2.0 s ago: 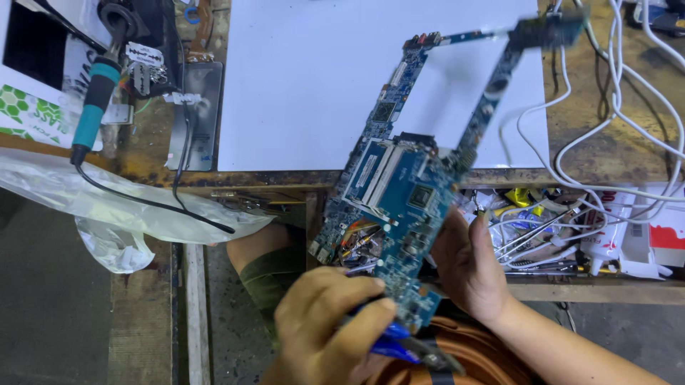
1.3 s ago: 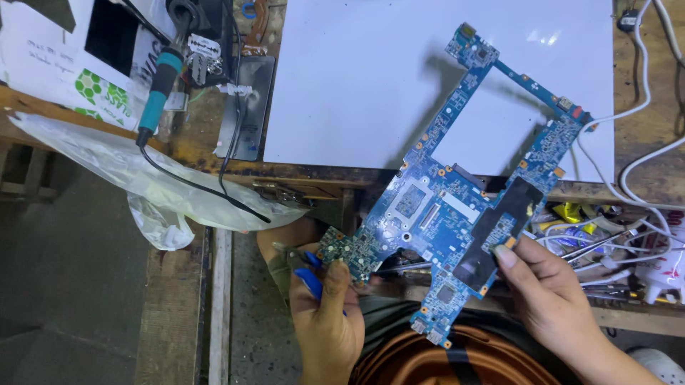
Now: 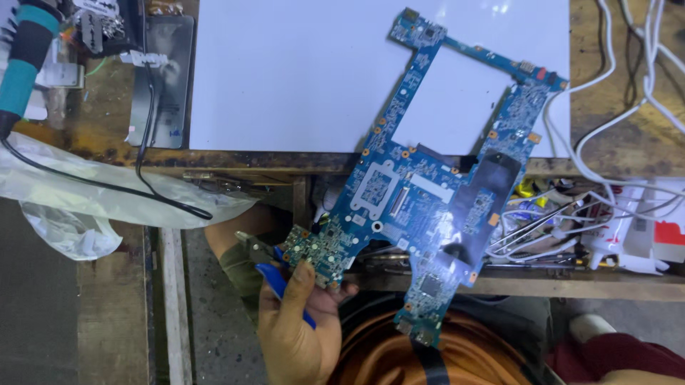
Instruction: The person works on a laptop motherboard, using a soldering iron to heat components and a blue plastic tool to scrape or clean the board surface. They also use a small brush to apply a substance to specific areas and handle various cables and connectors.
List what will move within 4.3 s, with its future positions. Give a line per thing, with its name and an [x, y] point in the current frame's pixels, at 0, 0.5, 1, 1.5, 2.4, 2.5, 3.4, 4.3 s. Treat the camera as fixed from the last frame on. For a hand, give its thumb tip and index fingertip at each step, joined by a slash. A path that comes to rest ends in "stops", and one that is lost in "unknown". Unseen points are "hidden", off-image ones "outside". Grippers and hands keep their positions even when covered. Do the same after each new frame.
blue laptop motherboard: [432, 190] [465, 202] [473, 198] [482, 207] [523, 172] [523, 170] [492, 155] [494, 141]
blue-handled flush cutters: [270, 267] [303, 276] [328, 269] [303, 233] [333, 198] [359, 208] [393, 213] [393, 213]
left hand: [302, 265]/[307, 252] [345, 284]/[343, 264] [360, 286]/[351, 270] [339, 250]/[330, 234] [368, 226]/[342, 199] [384, 240]/[361, 209] [377, 215]/[365, 216] [344, 193]/[335, 186]
right hand: outside [565, 259]/[511, 224] [500, 262]/[466, 255] [504, 263]/[471, 259] [596, 228]/[515, 208] [599, 222]/[515, 203] [532, 206]/[493, 214] [565, 175]/[501, 177]

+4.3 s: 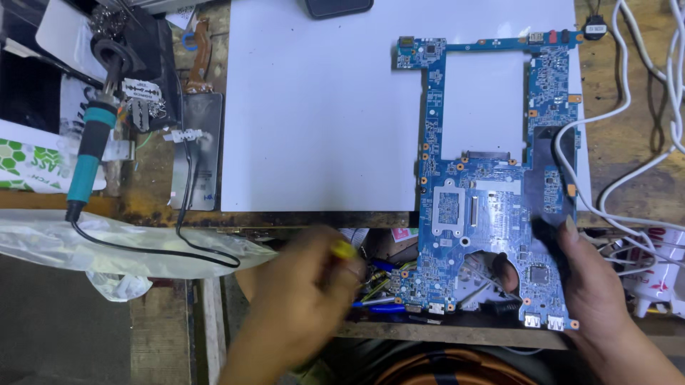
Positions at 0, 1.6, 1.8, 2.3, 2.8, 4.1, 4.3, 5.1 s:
orange screwdriver with yellow cap: [340, 252] hidden outside [339, 117] [397, 183] [422, 192] [422, 192] [412, 184]
right hand: [567, 226]/[506, 224] [573, 239]/[511, 239] [574, 239]/[512, 238] [560, 241]/[513, 249] [544, 237]/[505, 240] [532, 235]/[503, 245] stops

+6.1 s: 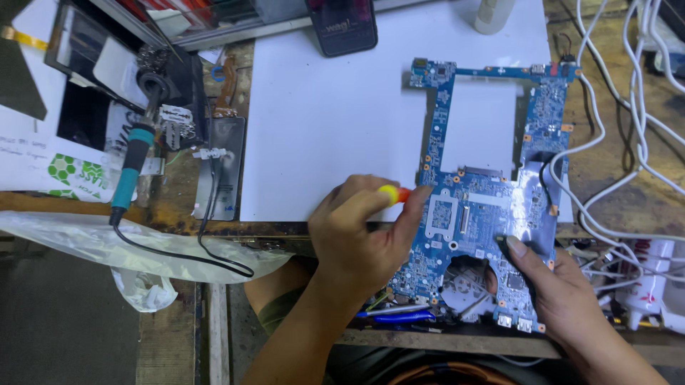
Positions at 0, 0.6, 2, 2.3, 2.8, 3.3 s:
blue laptop motherboard: [485, 202] [483, 231] [520, 240] [537, 240] [470, 243] [502, 238]
orange screwdriver with yellow cap: [401, 195] [374, 254] [498, 346] [503, 333] [388, 303] [422, 343]
left hand: [418, 190]/[375, 185] [414, 251]/[414, 246] [586, 382]/[545, 303] [580, 365]/[552, 298] [436, 316]/[429, 284] [462, 346]/[448, 316]
right hand: [513, 244]/[491, 256] [520, 285]/[499, 289] [511, 297]/[488, 271] [512, 308]/[470, 278] [509, 294]/[480, 252] [523, 303]/[520, 245]

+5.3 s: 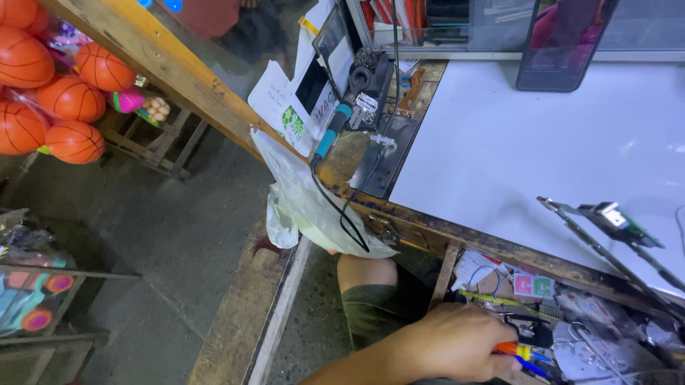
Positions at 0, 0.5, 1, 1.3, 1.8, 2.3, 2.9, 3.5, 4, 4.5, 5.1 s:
blue laptop motherboard: hidden hidden [619, 311] [604, 326] [598, 329] [598, 329] [592, 330] [589, 346] [498, 270] [611, 301] [622, 298]
blue-handled flush cutters: [531, 364] [461, 301] [440, 300] [474, 282] [553, 353] [652, 379] hidden hidden outside outside [607, 265]
orange screwdriver with yellow cap: [512, 350] [393, 288] [392, 298] [409, 304] [481, 378] outside [451, 269] [450, 277] [359, 290] outside outside
left hand: [520, 370]/[500, 353] [420, 273]/[428, 290] [406, 278]/[416, 303] [426, 286]/[440, 294] outside outside/[608, 384] [487, 263]/[463, 238] [485, 284]/[477, 279] [343, 267]/[368, 277] outside/[507, 378] outside

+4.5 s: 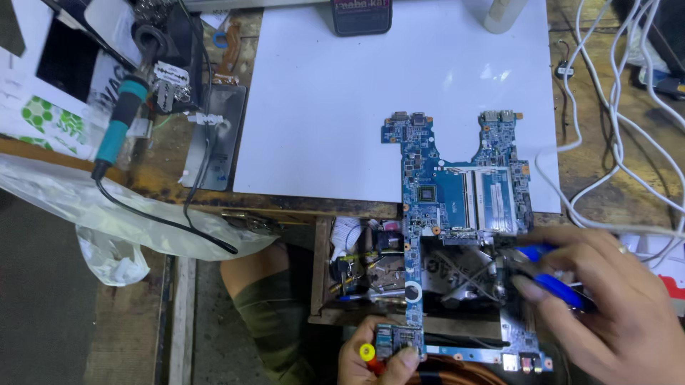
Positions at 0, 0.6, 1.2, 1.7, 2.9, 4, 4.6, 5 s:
blue laptop motherboard: [466, 225] [472, 219] [472, 220] [475, 220] [504, 279] [442, 283] stops
blue-handled flush cutters: [541, 273] [450, 210] [442, 206] [441, 209] hidden hidden hidden hidden
orange screwdriver with yellow cap: [374, 363] [390, 367] [394, 368] [395, 365] [323, 351] [401, 297] [399, 295] [388, 302]
left hand: [410, 347]/[404, 334] [433, 355]/[422, 350] [438, 357]/[424, 346] [437, 356]/[426, 347] [301, 341]/[329, 326] [412, 310]/[406, 287] [411, 308]/[406, 285] [407, 313]/[409, 284]
right hand: [529, 288]/[544, 273] [449, 232]/[482, 213] [443, 229]/[471, 209] [437, 233]/[451, 184] [579, 312]/[514, 264] [483, 277]/[438, 286] [482, 277]/[437, 284] [483, 278]/[437, 276]

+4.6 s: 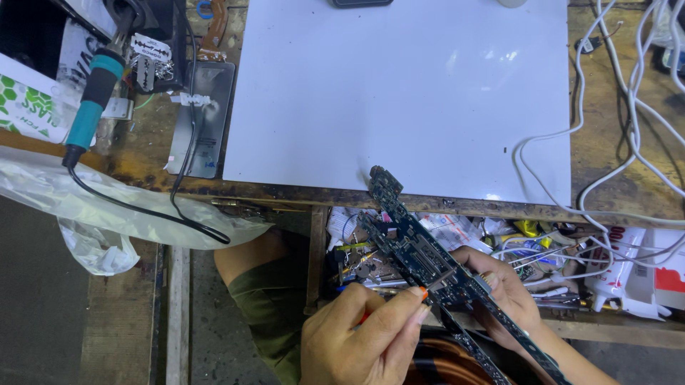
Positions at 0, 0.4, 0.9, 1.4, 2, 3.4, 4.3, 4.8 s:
orange screwdriver with yellow cap: [409, 298] [396, 305] [410, 300] [408, 305] [408, 301] [409, 294] stops
left hand: [421, 312]/[417, 289] [417, 317]/[421, 288] [424, 308]/[406, 287] [424, 321]/[408, 304] [427, 320]/[403, 292] [419, 305]/[406, 285] [425, 307]/[409, 289] [425, 301]/[410, 283]
right hand: [493, 276]/[442, 279] [493, 277]/[442, 271] [490, 280]/[443, 268] [489, 284]/[443, 272] [486, 281]/[443, 271] [484, 272]/[446, 261] stops

